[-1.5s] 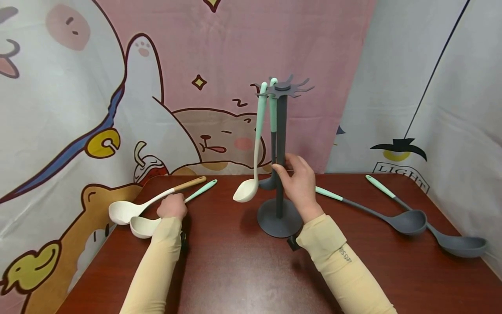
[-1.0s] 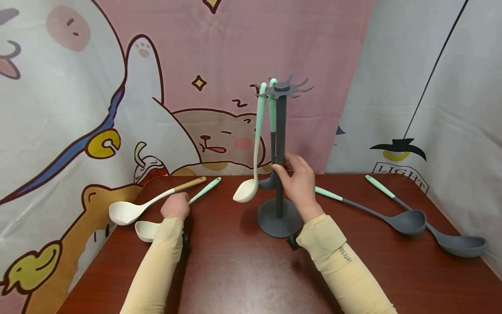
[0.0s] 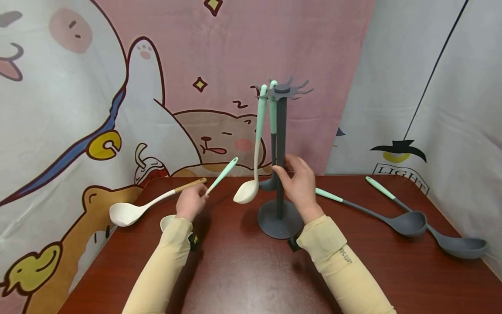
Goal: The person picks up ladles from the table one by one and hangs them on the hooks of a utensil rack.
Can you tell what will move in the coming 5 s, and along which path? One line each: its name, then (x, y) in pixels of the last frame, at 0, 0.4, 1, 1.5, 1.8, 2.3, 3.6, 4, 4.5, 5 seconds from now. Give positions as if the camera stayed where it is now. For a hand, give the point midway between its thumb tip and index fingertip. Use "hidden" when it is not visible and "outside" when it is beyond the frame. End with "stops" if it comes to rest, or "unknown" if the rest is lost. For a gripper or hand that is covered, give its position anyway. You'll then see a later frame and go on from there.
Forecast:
white ladle with mint handle: (204, 197) (210, 189) (217, 182) (217, 173) (218, 169) (224, 161) (246, 160) (251, 161) (255, 162) (264, 162)
left hand: (209, 195) (214, 192) (220, 184) (221, 175) (223, 172) (230, 168) (253, 167) (256, 168) (260, 168) (259, 164)

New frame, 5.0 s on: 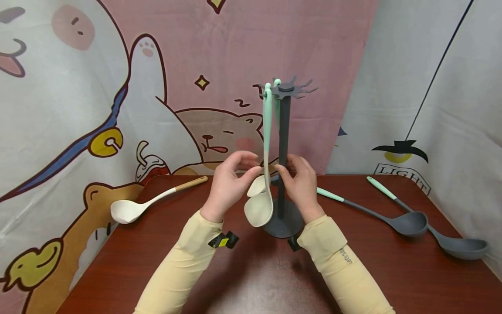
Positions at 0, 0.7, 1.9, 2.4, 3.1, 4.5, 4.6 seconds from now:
left hand: (261, 163) (241, 161) (227, 174) (215, 177) (195, 178) (179, 187) (178, 188)

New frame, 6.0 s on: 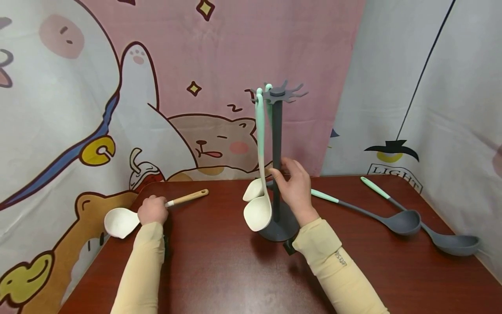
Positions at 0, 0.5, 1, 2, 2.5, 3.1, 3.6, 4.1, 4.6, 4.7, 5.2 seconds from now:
white ladle with wooden handle: (158, 208) (162, 205) (171, 200) (196, 191) (201, 187) (208, 177) (215, 172) (231, 173) (243, 174) (245, 174) (250, 175)
left hand: (165, 207) (168, 205) (178, 199) (201, 194) (206, 190) (214, 181) (222, 176) (237, 181) (249, 183) (252, 183) (258, 183)

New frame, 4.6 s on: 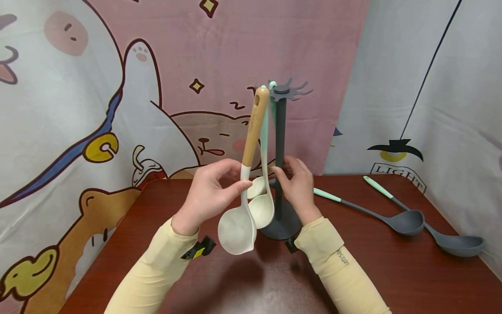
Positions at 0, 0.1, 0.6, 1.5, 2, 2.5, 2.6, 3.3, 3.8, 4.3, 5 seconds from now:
white ladle with wooden handle: (246, 172) (247, 173) (253, 173) (264, 175) (267, 174) stops
left hand: (252, 181) (254, 181) (260, 181) (271, 183) (274, 182) (274, 179) (273, 178) (252, 131) (249, 99) (253, 85) (260, 86)

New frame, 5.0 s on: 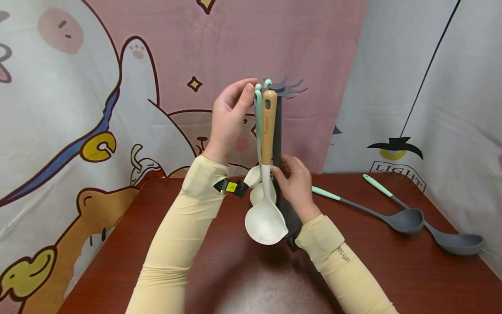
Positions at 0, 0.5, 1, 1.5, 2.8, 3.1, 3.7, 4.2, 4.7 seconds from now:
gray ladle with mint handle: (362, 208) (362, 208) (362, 208) (362, 208) (362, 208) (362, 208) (362, 208) (352, 204) (351, 204)
right hand: (276, 163) (277, 165) (284, 174) (293, 185) (326, 196) (332, 196) (343, 197) (351, 202) (355, 207)

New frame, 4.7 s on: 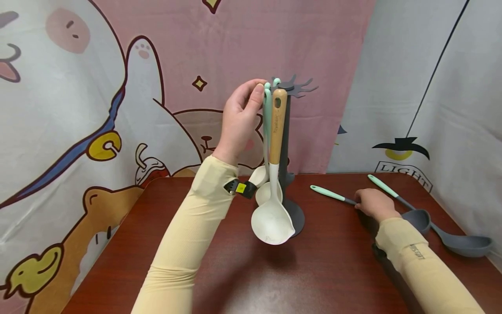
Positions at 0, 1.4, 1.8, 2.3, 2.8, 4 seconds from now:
gray ladle with mint handle: (358, 204) (346, 192) (341, 185) (338, 179) (334, 169) hidden
right hand: (360, 207) (346, 194) (344, 188) (341, 180) (338, 169) unknown

